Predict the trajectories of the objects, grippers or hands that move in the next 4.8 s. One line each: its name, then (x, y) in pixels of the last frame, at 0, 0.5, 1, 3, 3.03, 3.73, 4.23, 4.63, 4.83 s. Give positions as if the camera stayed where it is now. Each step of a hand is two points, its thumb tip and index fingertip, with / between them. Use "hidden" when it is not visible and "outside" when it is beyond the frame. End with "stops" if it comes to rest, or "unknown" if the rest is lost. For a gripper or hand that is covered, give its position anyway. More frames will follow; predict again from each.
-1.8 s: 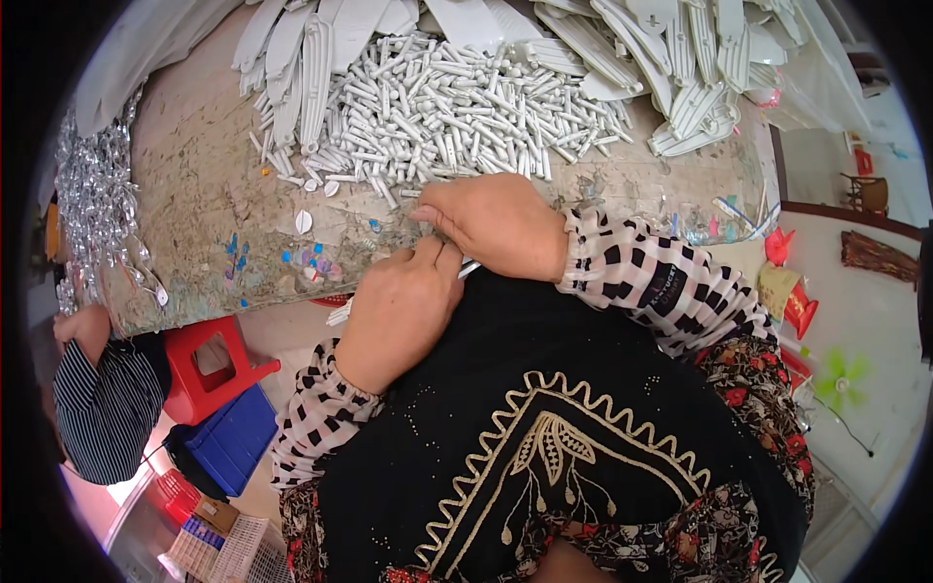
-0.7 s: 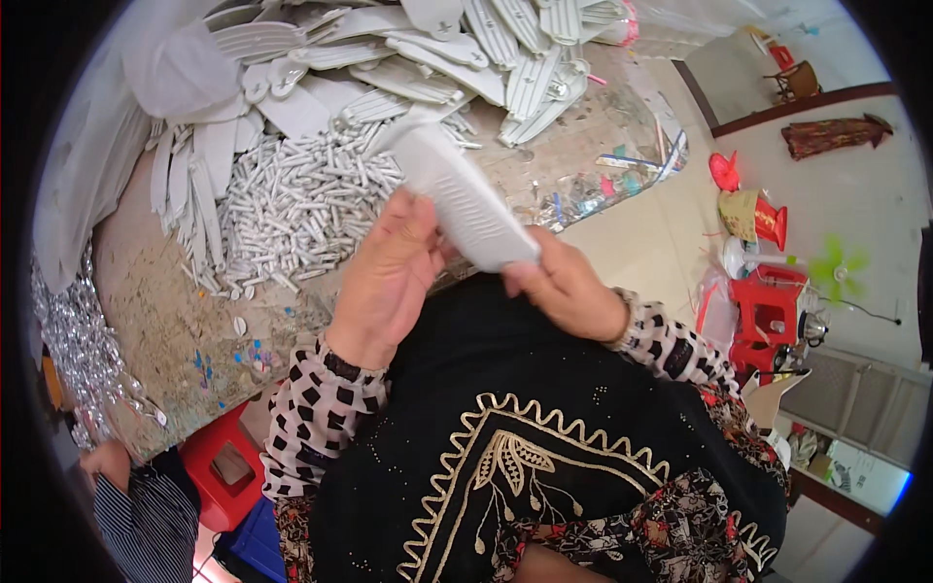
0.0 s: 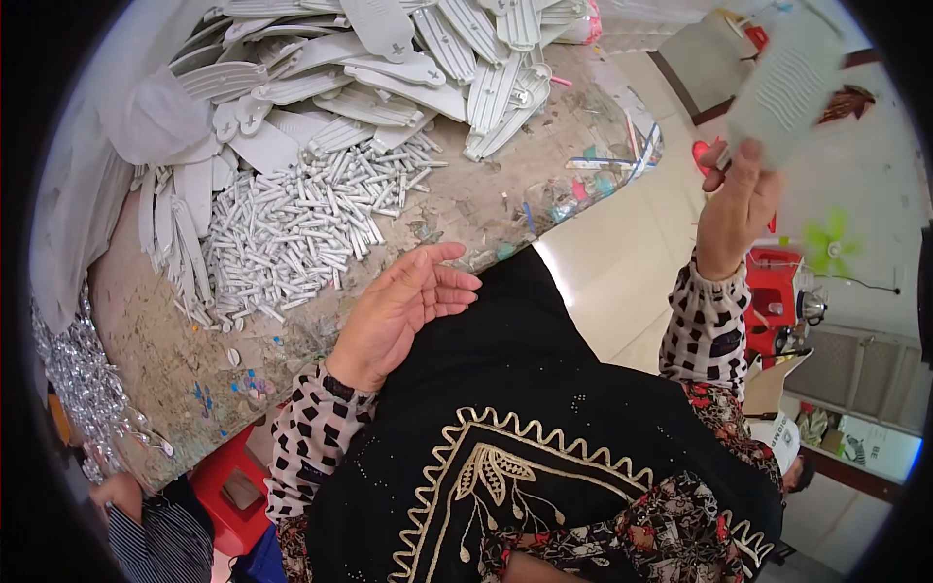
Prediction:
white hinged plastic assembly: (784, 87) (616, 131) hidden hidden hidden hidden hidden hidden hidden
white plastic plate with wavy ridges: hidden hidden hidden (325, 273) (325, 274) (350, 272) (358, 290) stops
white ribbed plastic plate with prongs: hidden hidden hidden hidden hidden hidden (164, 242) (141, 254) (126, 291)
left hand: (423, 249)/(464, 251) (430, 245)/(472, 246) (425, 258)/(464, 256) (269, 269)/(286, 224) (275, 269)/(290, 225) (203, 329)/(202, 312) (170, 251)/(149, 244) (151, 268)/(127, 251) (129, 323)/(110, 308)
right hand: (723, 141)/(714, 141) (625, 171)/(625, 180) outside (384, 287)/(359, 248) (378, 296)/(353, 244) (392, 317)/(364, 260) (399, 310)/(372, 273) stops

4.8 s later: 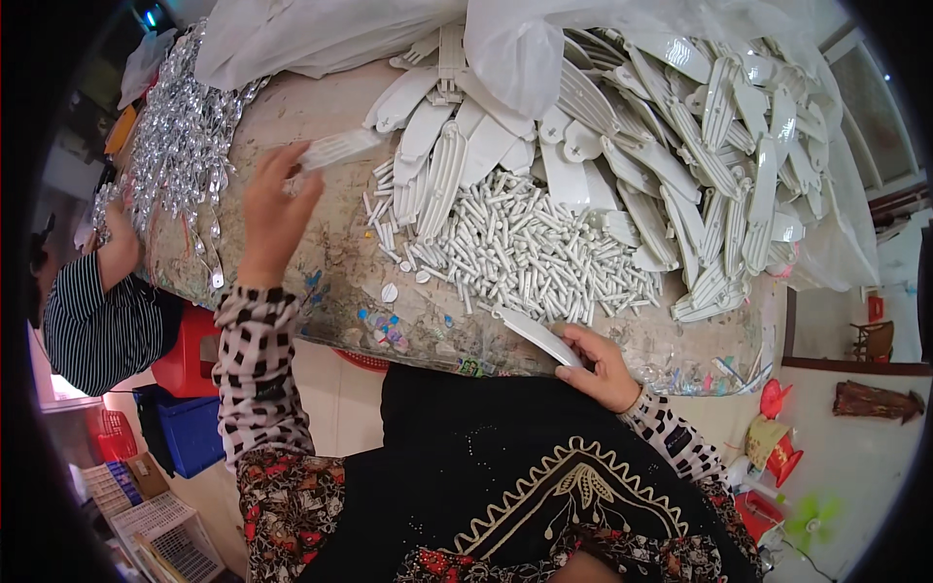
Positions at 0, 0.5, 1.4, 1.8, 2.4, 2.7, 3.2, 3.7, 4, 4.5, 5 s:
white plastic plate with wavy ridges: (538, 337) (540, 335) (531, 298) (520, 297) (535, 297) (513, 309) (508, 318) (496, 298) (496, 314) (457, 362) (426, 353)
white ribbed plastic plate with prongs: (335, 149) (281, 234) (408, 291) (489, 323) (478, 335) (482, 325) (490, 339) (468, 294) (492, 293) (446, 354) (412, 342)
left hand: (311, 175)/(305, 143) (266, 226)/(266, 191) (353, 238)/(424, 207) (458, 259)/(490, 230) (469, 265)/(483, 234) (445, 252)/(488, 223) (472, 296)/(491, 247) (498, 288)/(488, 229) (499, 324)/(468, 229) (472, 378)/(448, 269) (443, 370)/(435, 334)
right hand: (559, 373)/(554, 332) (559, 372)/(555, 333) (545, 372)/(551, 288) (526, 378)/(539, 293) (537, 374)/(552, 291) (521, 381)/(533, 302) (522, 384)/(527, 309) (502, 375)/(517, 301) (520, 349)/(529, 280) (483, 361)/(460, 339) (440, 341)/(423, 323)

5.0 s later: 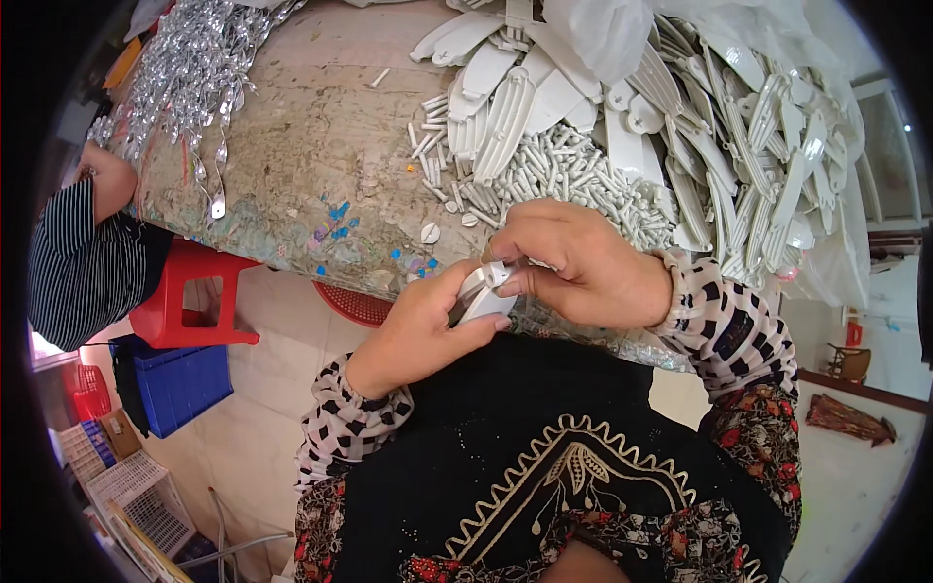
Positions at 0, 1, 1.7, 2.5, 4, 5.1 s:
white plastic plate with wavy ridges: (488, 299) (390, 264) (556, 298) (587, 308) (585, 333) (768, 339)
white ribbed plastic plate with prongs: (472, 286) (388, 276) (554, 287) (587, 301) (584, 329) (770, 342)
small white plastic pin: (380, 77) hidden (611, 280) (606, 301) hidden hidden
left hand: (498, 321)/(489, 281) (390, 236)/(393, 219) (542, 309)/(538, 290) (564, 312)/(561, 304) (563, 340)/(559, 327) (673, 347)/(659, 356)
right hand: (515, 285)/(504, 261) (388, 106)/(381, 101) (609, 279)/(613, 266) (606, 308)/(612, 299) (588, 255)/(581, 261) (747, 380)/(747, 384)

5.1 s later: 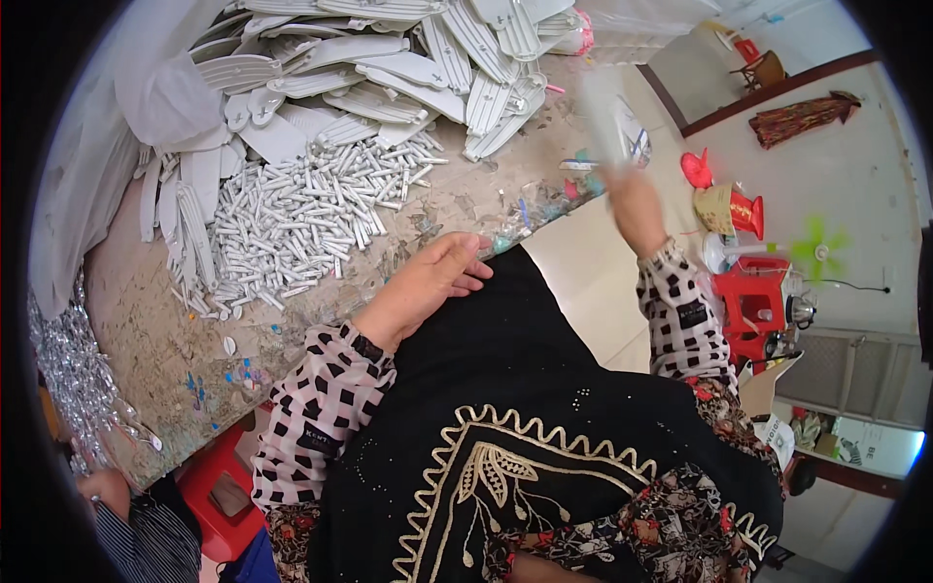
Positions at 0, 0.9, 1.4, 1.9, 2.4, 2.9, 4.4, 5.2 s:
white plastic plate with wavy ridges: (601, 117) (655, 78) hidden hidden hidden hidden hidden hidden
white ribbed plastic plate with prongs: (606, 117) (676, 80) hidden hidden hidden hidden hidden hidden
white ribbed plastic plates with prongs: hidden hidden hidden (150, 142) (150, 142) (150, 142) (145, 144) (158, 311)
left hand: (468, 237)/(484, 247) (456, 237)/(476, 246) (445, 233)/(465, 236) (369, 269)/(384, 253) (129, 309)/(129, 292) (127, 288)/(130, 274) (132, 278)/(140, 269) (115, 300)/(132, 272)
right hand: (618, 175)/(626, 177) (629, 139)/(627, 133) unknown

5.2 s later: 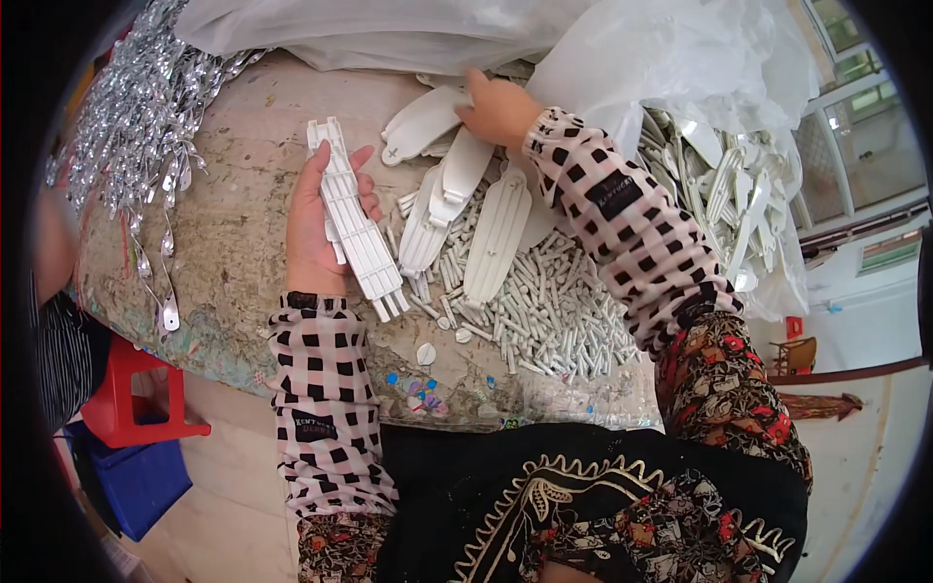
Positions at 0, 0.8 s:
right hand: (457, 109)/(463, 78) (588, 232)/(567, 194)

